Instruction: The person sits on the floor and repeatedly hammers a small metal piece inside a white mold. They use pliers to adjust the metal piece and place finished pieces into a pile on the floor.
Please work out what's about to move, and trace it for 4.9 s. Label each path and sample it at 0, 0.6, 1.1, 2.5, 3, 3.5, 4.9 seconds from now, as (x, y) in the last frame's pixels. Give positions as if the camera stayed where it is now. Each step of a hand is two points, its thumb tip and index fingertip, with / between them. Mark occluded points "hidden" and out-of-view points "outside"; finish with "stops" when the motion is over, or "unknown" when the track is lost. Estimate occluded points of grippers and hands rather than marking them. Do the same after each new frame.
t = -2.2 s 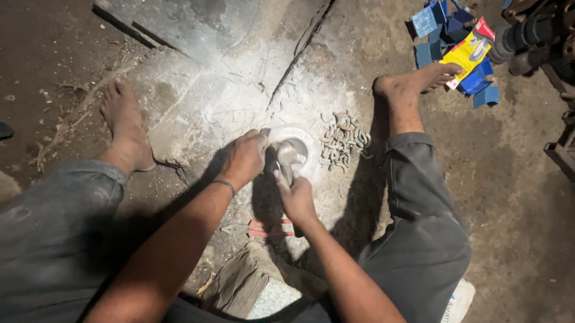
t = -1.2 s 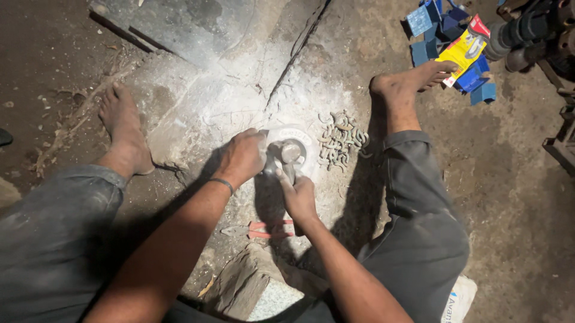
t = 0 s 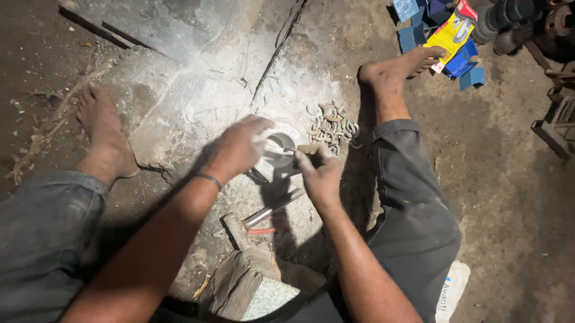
small curved metal piece: hidden hidden hidden (264, 132) (238, 106) hidden (245, 110)
left hand: (261, 140)/(272, 127) (247, 127)/(251, 123) (251, 135)/(254, 130) (259, 136)/(262, 127) (242, 113)/(243, 108) (247, 124)/(249, 122) (249, 117)/(252, 107)
right hand: (297, 154)/(298, 153) (284, 160)/(286, 157) (282, 162)/(284, 162) (287, 156)/(289, 153) (281, 165)/(283, 163) (276, 166)/(281, 166) (284, 157)/(285, 155)

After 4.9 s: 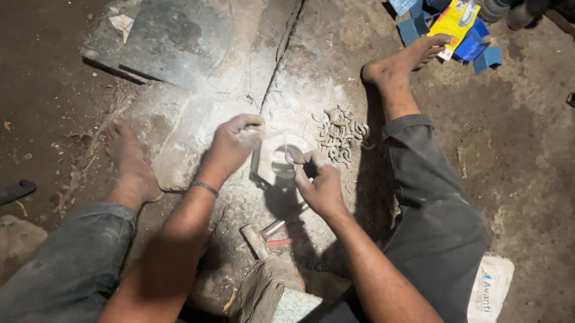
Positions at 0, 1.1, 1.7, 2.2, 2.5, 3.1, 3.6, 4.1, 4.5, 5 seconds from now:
red-handled pliers: (271, 241) (271, 241) (271, 241) (278, 240) (290, 248) (316, 178) (309, 190) (308, 184) (307, 182) (305, 187)
small curved metal piece: (257, 128) (288, 168) (242, 165) (253, 119) (254, 120) (277, 163) (266, 148) (272, 154) (268, 152) (260, 143)
left hand: (261, 135)/(264, 125) (283, 156)/(280, 166) (249, 147)/(247, 135) (254, 121)/(257, 125) (256, 121)/(256, 124) (277, 150)/(277, 146) (263, 133)/(261, 135) (267, 138)/(263, 139) (266, 138)/(259, 137) (257, 130)/(257, 128)
right hand: (298, 169)/(299, 166) (287, 176)/(291, 170) (278, 250)/(280, 243) (275, 267)/(278, 260) (299, 265)/(298, 255) (305, 192)/(309, 179) (301, 210)/(305, 195) (305, 203)/(310, 185) (309, 202)/(313, 177) (301, 207)/(302, 194)

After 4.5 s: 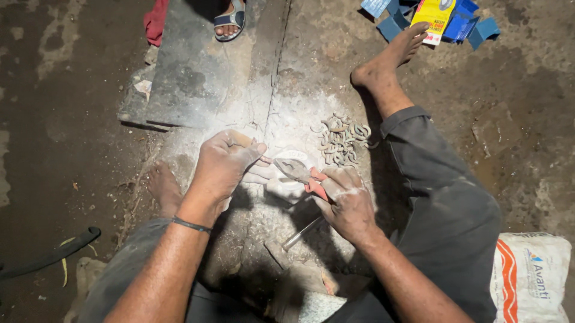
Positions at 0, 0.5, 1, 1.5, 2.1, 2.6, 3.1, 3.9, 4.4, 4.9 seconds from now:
small curved metal piece: (265, 158) (258, 152) (270, 154) (273, 156) (267, 159) (254, 141) (261, 145) (258, 158) (263, 158) (263, 156)
left hand: (261, 147)/(255, 147) (254, 142)/(254, 140) (271, 157)/(266, 157) (271, 163)/(270, 123) (272, 167)/(282, 125) (247, 140)/(252, 141) (257, 145)/(261, 147) (253, 139)/(258, 138) (256, 139)/(259, 141) (258, 140)/(260, 142)
right hand: (316, 198)/(313, 174) (308, 203)/(309, 191) (310, 195)/(313, 184) (301, 198)/(303, 183) (303, 186)/(306, 177) (298, 200)/(300, 184) (301, 201)/(303, 186) (304, 209)/(302, 195) (307, 200)/(308, 182) (312, 199)/(309, 178)

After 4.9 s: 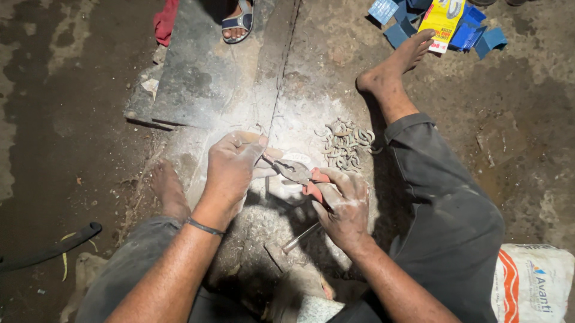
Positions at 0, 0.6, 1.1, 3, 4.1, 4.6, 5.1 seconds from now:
red-handled pliers: (307, 179) (307, 181) (299, 195) (301, 244) (301, 244) (301, 244) (314, 226)
small curved metal piece: hidden hidden hidden hidden hidden (284, 150) (246, 153)
left hand: (263, 141)/(265, 142) (266, 140)/(268, 139) (260, 141)/(266, 140) (256, 155)/(244, 141) (272, 171)/(262, 155) (277, 146)/(275, 148) (234, 156)/(243, 150)
right hand: (315, 201)/(312, 180) (310, 203)/(310, 186) (297, 214)/(300, 199) (485, 283)/(481, 285) (376, 155)/(382, 155) (291, 163)/(298, 160) (322, 233)/(323, 220)

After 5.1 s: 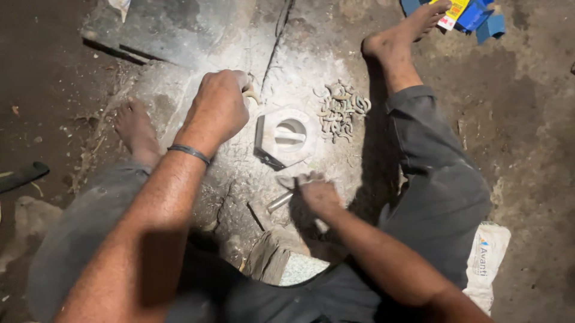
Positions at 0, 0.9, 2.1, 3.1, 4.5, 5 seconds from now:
metal hammer: (271, 207) (293, 168) (306, 129) (301, 126) (348, 115) (319, 121)
red-handled pliers: (299, 186) (336, 155) stops
small curved metal piece: (252, 94) (262, 129) (262, 127) (264, 140) (275, 146) (286, 143)
left hand: (238, 96)/(248, 91) (252, 129)/(252, 125) (255, 129)/(256, 126) (253, 130)/(259, 125) (265, 147)/(268, 146) (285, 139)/(280, 138)
right hand: (304, 194)/(305, 182) (290, 188)/(296, 189) (300, 155)/(303, 161) (293, 156)/(306, 165) (329, 143)/(340, 159) (316, 147)/(330, 167)

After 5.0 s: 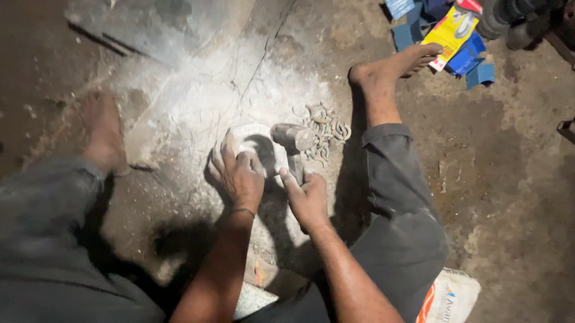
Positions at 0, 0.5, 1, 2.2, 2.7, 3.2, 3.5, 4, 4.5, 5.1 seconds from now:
metal hammer: (293, 146) (288, 149) (275, 151) (298, 152) (270, 152) (303, 151) (280, 148) (297, 148) (287, 152) (278, 136)
left hand: (256, 158)/(251, 156) (253, 160)/(249, 155) (256, 162)/(251, 152) (258, 162)/(253, 159) (260, 159)/(251, 151) (259, 160)/(252, 156) (257, 162)/(250, 157) (256, 157)/(251, 157) (256, 162)/(252, 159) (264, 160)/(262, 158)
right hand: (285, 173)/(296, 195) (277, 176)/(285, 189) (273, 175)/(288, 185) (279, 166)/(286, 170) (277, 177)/(289, 184) (280, 170)/(286, 174) (276, 176)/(290, 186) (276, 171)/(285, 177) (280, 174)/(290, 186) (272, 164)/(283, 168)

